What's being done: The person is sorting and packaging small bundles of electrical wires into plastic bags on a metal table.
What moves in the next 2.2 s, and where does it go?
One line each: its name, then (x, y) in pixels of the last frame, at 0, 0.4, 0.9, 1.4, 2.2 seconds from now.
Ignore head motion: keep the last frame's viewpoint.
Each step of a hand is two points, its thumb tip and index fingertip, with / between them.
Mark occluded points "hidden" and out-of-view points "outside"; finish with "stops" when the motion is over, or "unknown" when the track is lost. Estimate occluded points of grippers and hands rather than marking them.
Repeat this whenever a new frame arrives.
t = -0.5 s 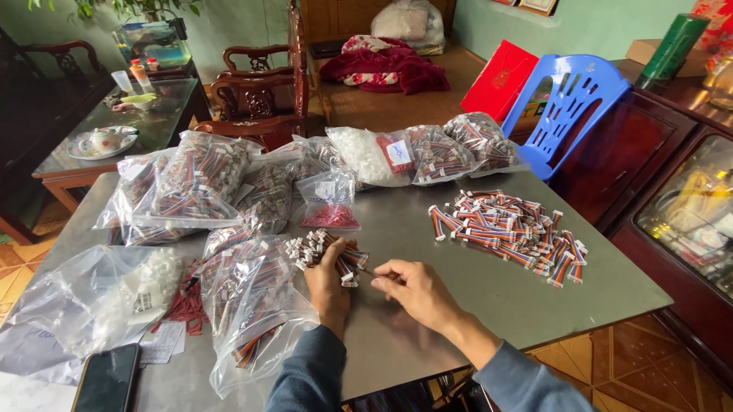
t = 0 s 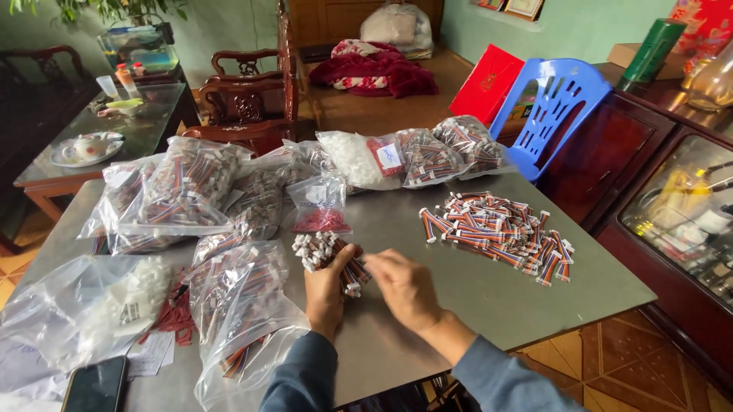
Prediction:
short multicolored ribbon wire: (427, 225) (427, 225) (409, 229) stops
short multicolored ribbon wire: hidden hidden (444, 253) (398, 272) (396, 279)
left hand: (352, 244)/(349, 249) (368, 255)/(355, 257) (369, 255)/(353, 255) (363, 236)/(347, 239) (363, 246)/(344, 244)
right hand: (368, 264)/(360, 258) (424, 214)/(448, 210) (415, 234)/(422, 231) (362, 250)/(347, 241) (467, 266)/(467, 248)

